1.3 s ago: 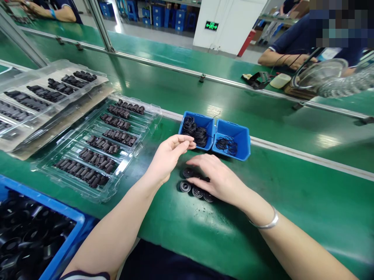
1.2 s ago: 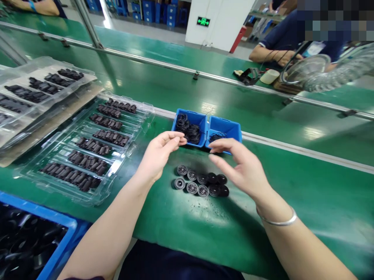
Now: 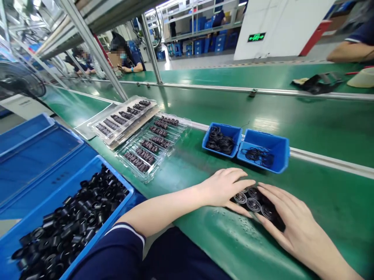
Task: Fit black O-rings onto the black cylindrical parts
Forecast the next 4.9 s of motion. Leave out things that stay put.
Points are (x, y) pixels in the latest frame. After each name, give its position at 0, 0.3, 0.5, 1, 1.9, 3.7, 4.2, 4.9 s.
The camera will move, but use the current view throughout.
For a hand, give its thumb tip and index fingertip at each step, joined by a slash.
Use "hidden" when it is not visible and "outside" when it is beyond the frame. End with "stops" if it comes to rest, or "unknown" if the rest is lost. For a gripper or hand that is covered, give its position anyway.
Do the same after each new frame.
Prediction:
small dark insert part: hidden hidden hidden hidden hidden hidden (154, 167) (225, 194)
left hand: (253, 218)/(256, 183) (188, 165)/(186, 151) (141, 157)/(141, 154) (145, 171)/(145, 167) (148, 171)/(145, 170) unknown
right hand: (259, 214)/(259, 188) (278, 209)/(277, 186) (283, 208)/(276, 188) (291, 206)/(284, 194) (346, 206)/(310, 201) (333, 203)/(300, 202) (325, 199)/(297, 200) (317, 198)/(296, 199)

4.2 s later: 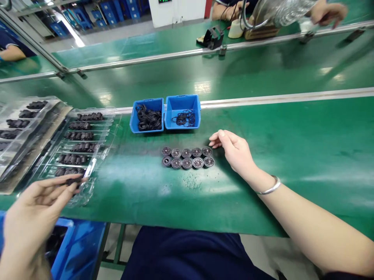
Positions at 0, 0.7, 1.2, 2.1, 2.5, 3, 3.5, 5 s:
batch of black cylindrical parts: (187, 158) (187, 158) (187, 158) (187, 158) (187, 158) (187, 158) (187, 158) (210, 161)
small dark insert part: (74, 182) (154, 168) (153, 168) (146, 166) (147, 162) (161, 158) (164, 158) hidden
left hand: (78, 183)/(72, 178) (154, 172)/(155, 166) (153, 172)/(153, 166) (144, 166)/(146, 160) (144, 161)/(148, 162) (159, 162)/(162, 155) (164, 161)/(168, 153) unknown
right hand: (220, 132)/(210, 141) (217, 133)/(210, 141) (216, 133)/(209, 141) (215, 134)/(209, 142) (214, 134)/(209, 142) (214, 134)/(209, 143) (213, 134)/(209, 145) (212, 170)/(210, 147)

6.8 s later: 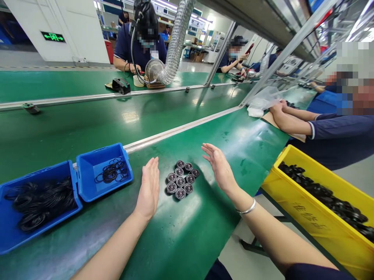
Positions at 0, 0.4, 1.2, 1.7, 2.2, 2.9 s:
batch of black cylindrical parts: (182, 180) (180, 179) (187, 170) (221, 145) (245, 129) (262, 129)
left hand: (143, 166)/(154, 157) (137, 164)/(151, 155) (142, 163)/(154, 158) (146, 165)/(156, 160) (144, 165)/(151, 162) (154, 166)/(159, 164)
right hand: (216, 152)/(206, 144) (175, 195)/(177, 163) (174, 181)/(172, 166) (211, 148)/(210, 140) (236, 129)/(237, 122) (216, 159)/(214, 149)

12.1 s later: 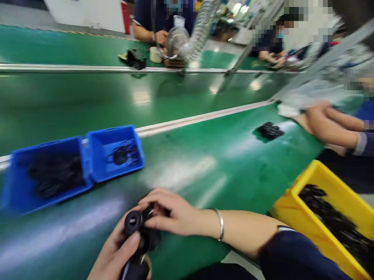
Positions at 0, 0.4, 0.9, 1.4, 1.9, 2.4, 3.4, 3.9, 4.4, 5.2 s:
handful of black cylindrical parts: (139, 237) (132, 248) (119, 237) (112, 234) (108, 243) (103, 242) (116, 213) (119, 208) (103, 219) (92, 234)
black cylindrical part: hidden hidden (146, 195) (144, 255) (141, 238) (162, 204) hidden hidden hidden hidden
black cylindrical part: hidden hidden hidden (114, 235) (118, 243) (151, 187) (140, 208) (147, 187) (153, 184) (125, 205)
black cylindrical part: hidden hidden hidden hidden hidden (107, 216) (125, 202) (126, 200) (119, 203) (103, 204)
left hand: (141, 222)/(142, 208) (130, 223)/(139, 200) (102, 210)/(122, 195) (101, 211)/(115, 201) (106, 216)/(113, 201) (97, 217)/(112, 203) (126, 208)/(127, 190) (127, 204)/(129, 189) (119, 208)/(116, 192) (99, 205)/(107, 196)
right hand: (144, 229)/(137, 207) (141, 213)/(137, 200) (151, 190)/(145, 184) (125, 264)/(114, 235) (120, 250)/(115, 230) (145, 200)/(152, 186) (145, 214)/(136, 203) (150, 191)/(142, 181) (156, 188)/(150, 182) (132, 212)/(120, 201)

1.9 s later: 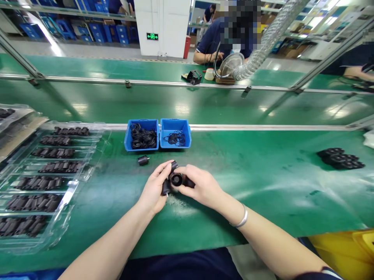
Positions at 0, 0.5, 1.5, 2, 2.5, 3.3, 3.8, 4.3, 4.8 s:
handful of black cylindrical parts: (168, 181) (166, 178) (170, 170) (171, 169) (167, 167) (161, 171) (165, 174) (164, 171) (167, 167)
black cylindrical part: (189, 183) (205, 171) hidden hidden hidden hidden hidden (204, 168) (198, 166)
black cylindrical part: (176, 180) (200, 157) (185, 174) (191, 164) (196, 163) (176, 168) (180, 165) (191, 159) (184, 164)
left hand: (171, 164)/(172, 161) (169, 161)/(172, 162) (176, 170)/(179, 160) (176, 169)/(179, 161) (178, 163)/(174, 157) (171, 155)/(169, 157) (170, 156)/(173, 157) (174, 159)/(171, 156) (174, 167)/(175, 157)
right hand: (177, 184)/(175, 173) (196, 163)/(199, 159) (187, 180)/(182, 170) (192, 167)/(188, 159) (197, 166)/(193, 162) (179, 175)/(173, 164) (175, 167)/(179, 161) (194, 155)/(187, 157) (186, 165)/(186, 154)

